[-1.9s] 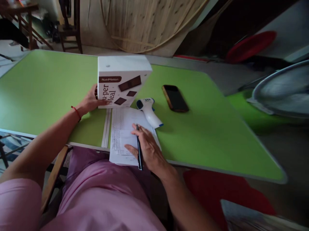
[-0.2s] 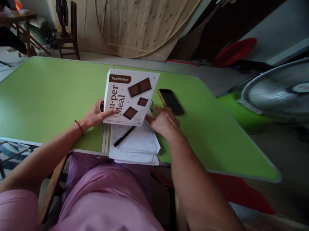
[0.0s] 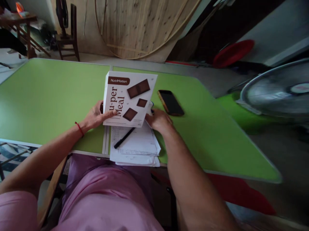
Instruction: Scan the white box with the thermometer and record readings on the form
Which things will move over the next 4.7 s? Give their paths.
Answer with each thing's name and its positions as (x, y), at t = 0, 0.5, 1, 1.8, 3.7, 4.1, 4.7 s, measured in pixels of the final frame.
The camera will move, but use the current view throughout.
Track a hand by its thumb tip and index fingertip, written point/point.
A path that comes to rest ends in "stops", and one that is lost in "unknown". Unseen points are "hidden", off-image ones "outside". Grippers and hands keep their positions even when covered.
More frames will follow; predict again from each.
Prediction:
white Super Meal box: (128, 99) (132, 105) (130, 102) (131, 101) (127, 90) stops
white and blue infrared thermometer: (151, 109) (183, 101) (148, 96) (156, 95) (151, 112) (149, 117) (149, 117)
black pen: (125, 137) (125, 137) (125, 137) (125, 137) (125, 137) (129, 136) (144, 130)
left hand: (120, 112)/(115, 108) (118, 122)/(118, 110) (119, 119)/(117, 110) (118, 120)/(116, 109) (114, 108)/(108, 93) (111, 115)/(101, 97) (119, 128)/(102, 101)
right hand: (140, 114)/(146, 118) (165, 120)/(159, 113) (143, 113)/(136, 119) (142, 110)/(136, 118) (146, 118)/(149, 117) (136, 134)/(134, 133) (130, 130)/(129, 130)

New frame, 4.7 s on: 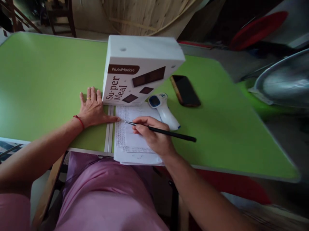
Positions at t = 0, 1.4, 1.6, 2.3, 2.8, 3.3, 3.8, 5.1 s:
black pen: (162, 132) (160, 134) (159, 134) (162, 135) (161, 135) (164, 134) (164, 135) (166, 138)
right hand: (135, 124)/(134, 124) (134, 126)/(133, 129) (133, 126)/(134, 129) (134, 126)/(134, 129) (134, 127)/(134, 130) (136, 126)/(137, 129) (136, 127)/(137, 131) (142, 122)/(138, 121)

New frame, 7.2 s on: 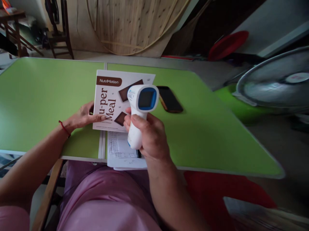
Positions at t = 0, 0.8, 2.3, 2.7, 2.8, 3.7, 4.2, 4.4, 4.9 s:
white Super Meal box: (121, 101) (121, 101) (123, 87) stops
white and blue infrared thermometer: (139, 113) (138, 111) (149, 121) stops
black pen: (139, 153) (139, 153) (139, 140) (147, 143) (161, 145) (150, 146) stops
left hand: (107, 120)/(108, 110) (108, 119)/(107, 110) (103, 112)/(98, 99) (112, 124)/(96, 101) (114, 125)/(96, 101) (116, 127)/(97, 101) stops
right hand: (129, 114)/(123, 114) (126, 112)/(122, 113) (136, 128)/(135, 122) (134, 133)/(134, 128) (138, 131)/(132, 130) (126, 138)/(127, 139) stops

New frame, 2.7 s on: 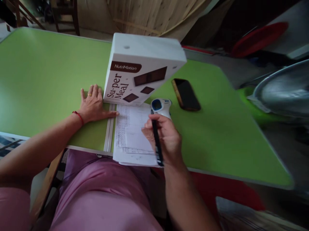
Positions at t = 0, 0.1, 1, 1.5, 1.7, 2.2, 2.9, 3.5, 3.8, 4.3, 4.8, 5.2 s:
black pen: (156, 138) (173, 142) (160, 142) (161, 142) (161, 142) (161, 141) (161, 141) (163, 142) (163, 142) (163, 141) (161, 141) (158, 144)
right hand: (144, 127)/(143, 121) (148, 125)/(141, 123) (134, 131)/(133, 132) (135, 131)/(134, 132) (135, 131)/(135, 132) (135, 131)/(134, 132) (136, 130)/(135, 132) (139, 131)/(137, 132) (137, 131)/(137, 133) (138, 131)/(137, 132) (136, 130)/(137, 132) (140, 127)/(136, 126)

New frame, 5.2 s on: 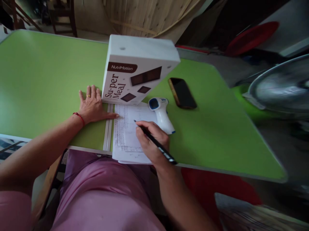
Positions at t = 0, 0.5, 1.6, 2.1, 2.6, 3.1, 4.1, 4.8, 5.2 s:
white Super Meal box: (136, 71) (133, 73) (129, 73) (133, 84) (131, 81) (133, 82) stops
white and blue infrared thermometer: (161, 114) (161, 114) (160, 111) (163, 105) (168, 98) (155, 95) (151, 93) stops
black pen: (155, 142) (142, 135) (149, 144) stops
left hand: (120, 117)/(101, 87) (115, 100)/(108, 76) (114, 94)/(108, 86) (115, 100)/(107, 89) (114, 101)/(108, 91) (115, 101)/(108, 92) stops
right hand: (138, 127)/(134, 125) (138, 126)/(135, 122) (154, 116)/(158, 112) (153, 107)/(159, 111) (164, 100)/(144, 100) (152, 94)/(136, 97) (144, 92)/(132, 97) stops

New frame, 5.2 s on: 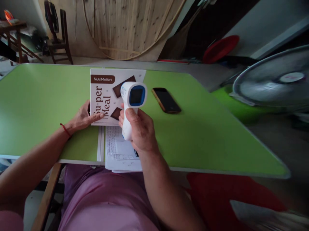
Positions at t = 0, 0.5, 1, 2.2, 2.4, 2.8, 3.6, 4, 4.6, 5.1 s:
white Super Meal box: (116, 98) (116, 97) (117, 91) (120, 89) stops
white and blue infrared thermometer: (131, 107) (132, 107) (149, 115) (149, 123) stops
black pen: (136, 152) (136, 152) (136, 152) (139, 138) (148, 143) (150, 144) (144, 145) (145, 144) stops
left hand: (105, 116)/(102, 106) (104, 115)/(99, 105) (105, 114)/(97, 98) (103, 121)/(92, 102) (108, 126)/(93, 103) (112, 128)/(93, 103) stops
right hand: (126, 107)/(119, 109) (127, 111)/(125, 117) (143, 121)/(150, 114) (140, 131)/(133, 123) (135, 133)/(137, 128) (127, 139)/(125, 137) stops

